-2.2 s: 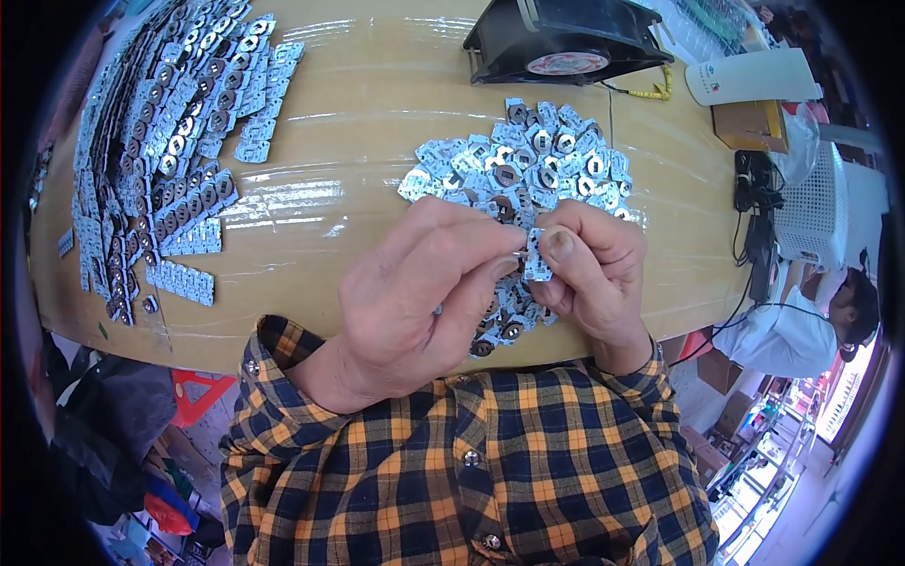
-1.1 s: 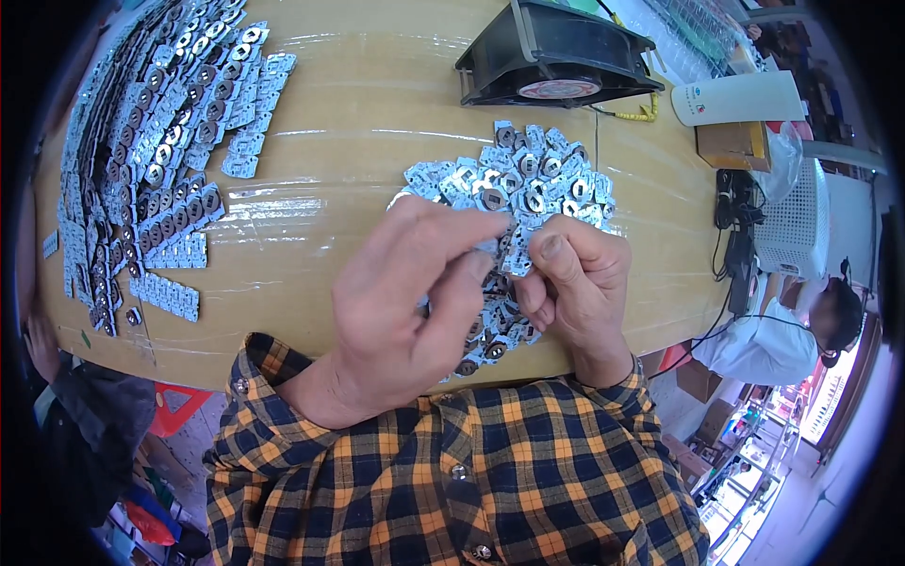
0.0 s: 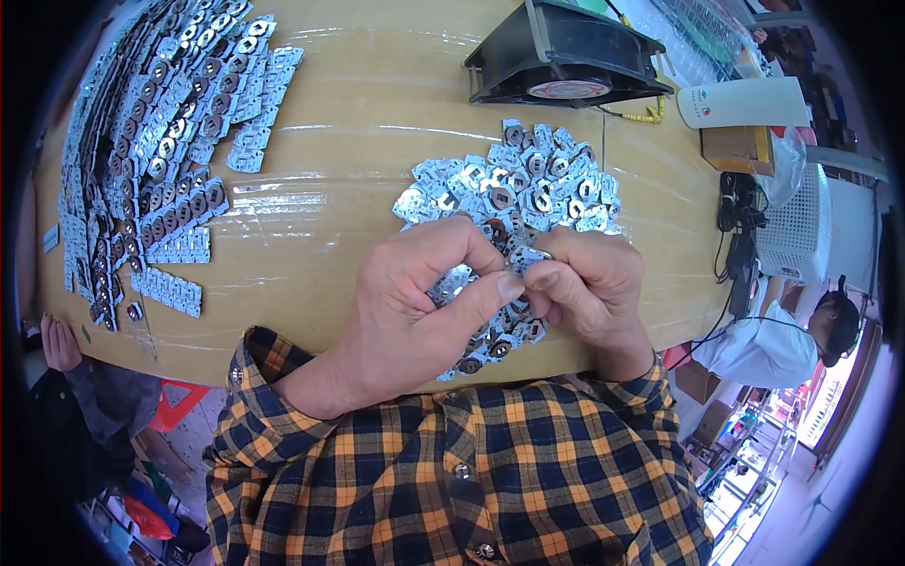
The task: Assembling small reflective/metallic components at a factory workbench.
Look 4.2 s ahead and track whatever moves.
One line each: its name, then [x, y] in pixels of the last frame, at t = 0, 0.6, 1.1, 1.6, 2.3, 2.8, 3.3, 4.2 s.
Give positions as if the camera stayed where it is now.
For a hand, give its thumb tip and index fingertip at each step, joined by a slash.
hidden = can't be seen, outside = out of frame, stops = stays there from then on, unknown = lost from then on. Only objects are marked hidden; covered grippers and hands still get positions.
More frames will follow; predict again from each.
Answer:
short white circuit board strip: [495, 272] [512, 204] [508, 219] [498, 210] [513, 217] [503, 211] [506, 208] [519, 213]
left hand: [513, 282]/[489, 291] [536, 224]/[515, 237] [527, 229]/[508, 246] [516, 229]/[507, 223] [495, 223]/[500, 197] [493, 215]/[505, 190] [509, 224]/[525, 196] [515, 225]/[522, 192]
right hand: [533, 257]/[531, 284] [547, 185]/[544, 218] [559, 208]/[541, 224] [551, 188]/[546, 219] [549, 192]/[546, 224] [541, 204]/[537, 237] [550, 212]/[542, 230] [538, 224]/[544, 220]

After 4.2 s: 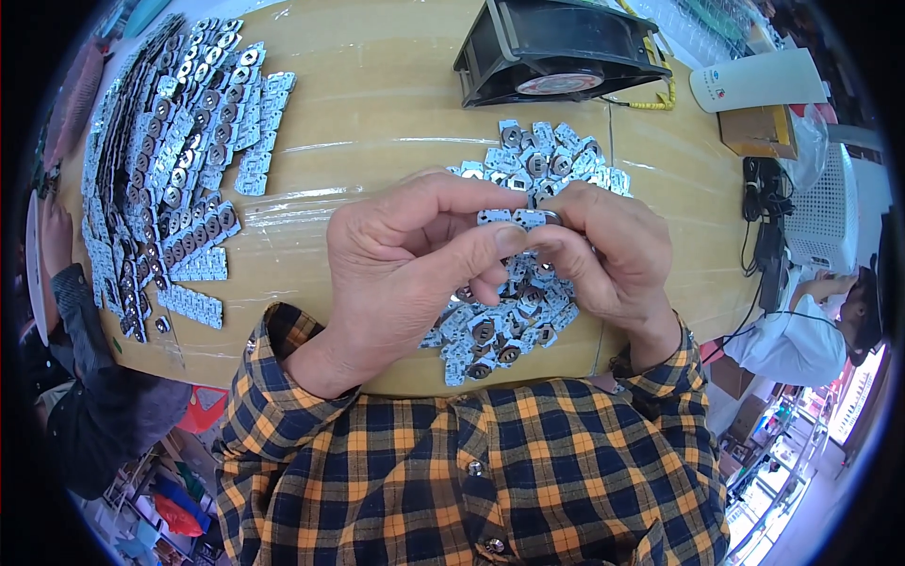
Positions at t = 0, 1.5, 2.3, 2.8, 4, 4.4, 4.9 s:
short white circuit board strip: [515, 219] [515, 215] [531, 235] [531, 203] [527, 168] [519, 161] [516, 167]
left hand: [509, 233]/[516, 198] [488, 221]/[493, 200] [511, 229]/[519, 226] [510, 222]/[512, 182] [513, 201]/[506, 169] [504, 192]/[498, 162] [499, 193]/[503, 138]
right hand: [535, 229]/[545, 224] [547, 203]/[550, 236] [547, 200]/[552, 256] [557, 169]/[558, 231] [545, 139]/[542, 195] [538, 134]/[538, 189] [541, 147]/[529, 187]

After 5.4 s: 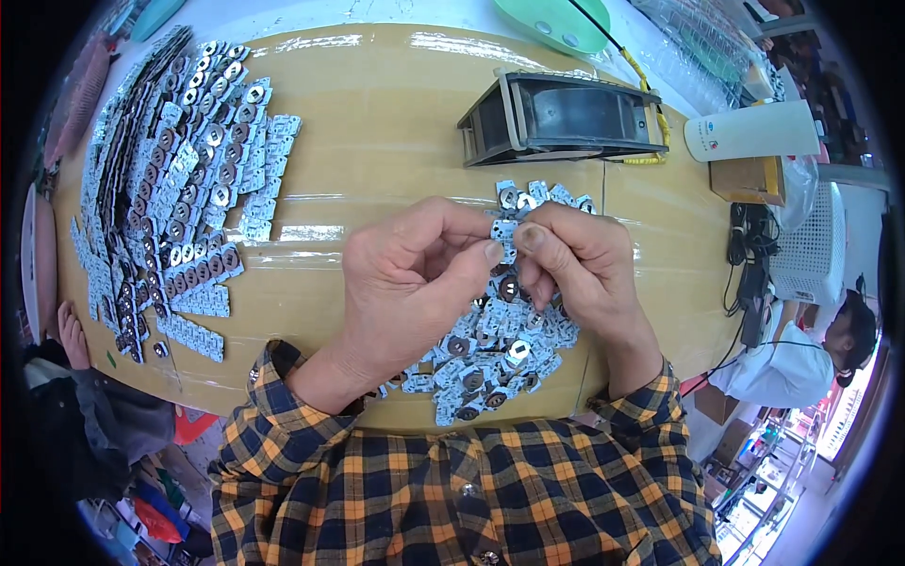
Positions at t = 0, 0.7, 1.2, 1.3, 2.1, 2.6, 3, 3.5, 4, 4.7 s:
short white circuit board strip: [505, 239] [503, 239] [517, 211] [511, 213] [511, 204] [502, 204] [501, 202] [503, 202] stops
left hand: [489, 250]/[492, 241] [489, 248]/[486, 245] [479, 235]/[481, 212] [474, 234]/[473, 215] [457, 260]/[460, 238] [459, 265]/[461, 243] [464, 267]/[466, 245] [473, 276]/[476, 256] [481, 278]/[486, 259] [465, 268]/[472, 249]
right hand: [527, 228]/[521, 260] [528, 226]/[520, 250] [534, 197]/[533, 240] [532, 196]/[533, 238] [534, 190]/[527, 233] [524, 190]/[523, 237] [521, 188]/[516, 228] [523, 190]/[513, 219] [523, 193]/[517, 223] [526, 188]/[517, 215]

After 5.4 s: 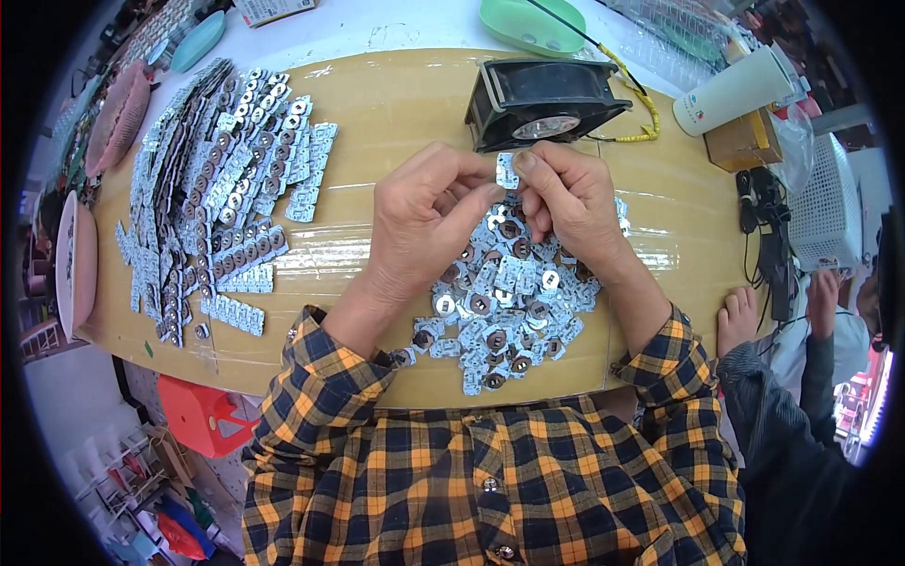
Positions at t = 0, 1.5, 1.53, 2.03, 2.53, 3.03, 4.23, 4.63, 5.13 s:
long white circuit board strip: [233, 314] [235, 336] [235, 340] [323, 307] outside hidden [490, 243] [488, 251] [419, 215]
silver coin cell battery: hidden hidden hidden hidden hidden hidden [530, 232] [524, 236] [505, 251]
left hand: [488, 191]/[485, 174] [245, 344]/[237, 322] [239, 346]/[233, 330] [322, 285]/[308, 268] outside [520, 14]/[509, 12] [478, 256]/[486, 243] [476, 264]/[485, 250] [395, 211]/[392, 175]
right hand: [521, 157]/[521, 191] [522, 216]/[541, 220] [520, 216]/[539, 220] [532, 224]/[549, 226] [523, 226]/[539, 228] [519, 229]/[534, 228] [540, 216]/[537, 242] [533, 230]/[533, 261] [512, 248]/[511, 272]

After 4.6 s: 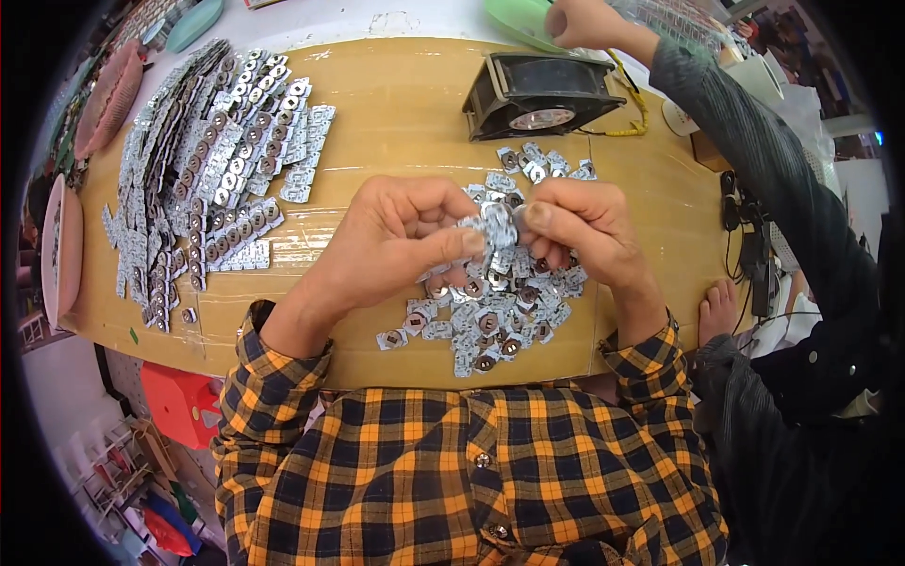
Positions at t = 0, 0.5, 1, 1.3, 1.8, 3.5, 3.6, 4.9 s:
long white circuit board strip: [489, 231] [425, 193] [442, 206] [449, 212] [478, 231] [481, 206] [476, 206] [468, 231]
silver coin cell battery: [522, 219] [503, 233] hidden hidden hidden hidden hidden hidden
left hand: [477, 243]/[485, 231] [403, 188]/[400, 154] [428, 202]/[421, 172] [437, 207]/[431, 185] [469, 236]/[483, 201] [465, 212]/[472, 191] [464, 211]/[471, 190] [487, 234]/[488, 220]
right hand: [532, 214]/[530, 244] [511, 230]/[508, 253] [543, 210]/[533, 232] [545, 216]/[536, 236] [530, 221]/[535, 238] [520, 194]/[523, 224] [521, 193]/[524, 223] [519, 216]/[521, 250]

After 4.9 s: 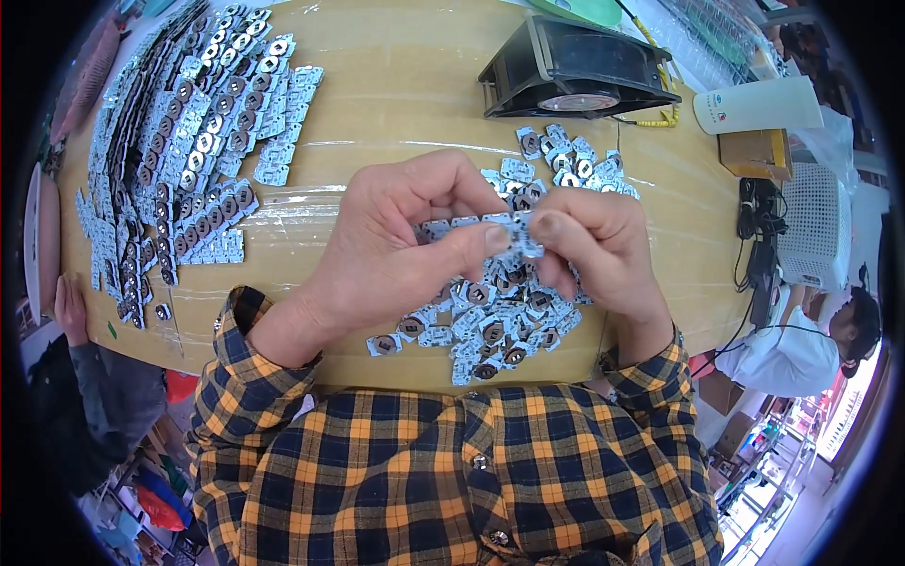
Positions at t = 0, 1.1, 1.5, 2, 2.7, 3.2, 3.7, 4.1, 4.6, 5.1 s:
long white circuit board strip: [478, 231] [507, 220] [479, 234] [475, 233] [477, 219] [518, 216] [519, 209] [512, 176] [513, 179] [467, 203]
left hand: [501, 239]/[503, 220] [480, 227]/[503, 206] [484, 234]/[503, 216] [498, 239]/[513, 215] [496, 230]/[501, 206] [491, 223]/[512, 194] [485, 212]/[506, 187] [482, 192]/[500, 161] [478, 190]/[498, 161] [488, 207]/[497, 180]
right hand: [541, 218]/[538, 254] [546, 191]/[544, 239] [547, 213]/[557, 227] [537, 230]/[537, 259] [536, 222]/[538, 246] [557, 189]/[558, 239] [548, 194]/[550, 243] [547, 163]/[546, 205] [550, 167]/[543, 208] [559, 171]/[553, 213]

